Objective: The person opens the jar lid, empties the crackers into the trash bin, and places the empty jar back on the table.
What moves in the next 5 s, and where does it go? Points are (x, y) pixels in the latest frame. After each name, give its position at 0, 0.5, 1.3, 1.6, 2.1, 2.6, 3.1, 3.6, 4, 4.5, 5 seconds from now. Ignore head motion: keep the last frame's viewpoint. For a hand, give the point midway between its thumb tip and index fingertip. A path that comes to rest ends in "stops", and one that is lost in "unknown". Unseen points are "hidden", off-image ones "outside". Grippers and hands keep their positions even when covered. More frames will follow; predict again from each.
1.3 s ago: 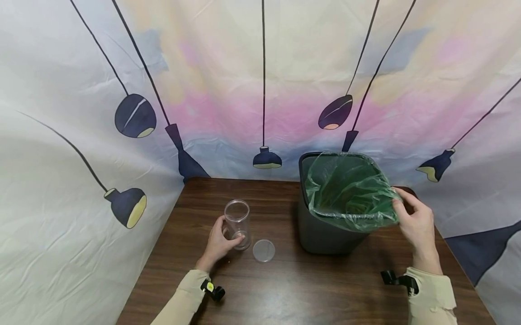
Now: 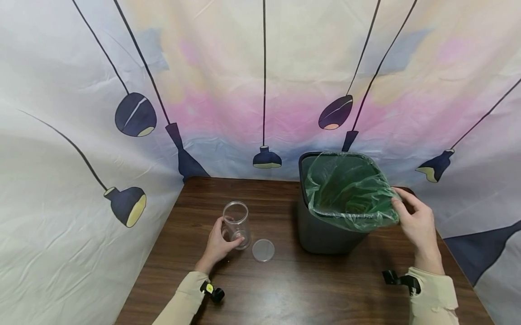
right hand: (388, 194) (394, 196) (405, 195) (401, 194) (391, 194) (382, 193) (385, 194) (381, 195) (371, 195) (363, 195) (356, 195)

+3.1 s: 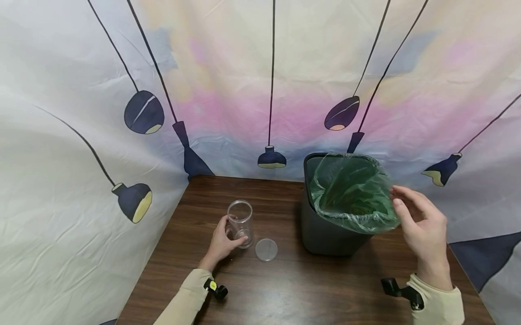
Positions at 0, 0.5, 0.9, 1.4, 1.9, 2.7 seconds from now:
right hand: (390, 195) (387, 197) (376, 196) (368, 197) (361, 196) (357, 195)

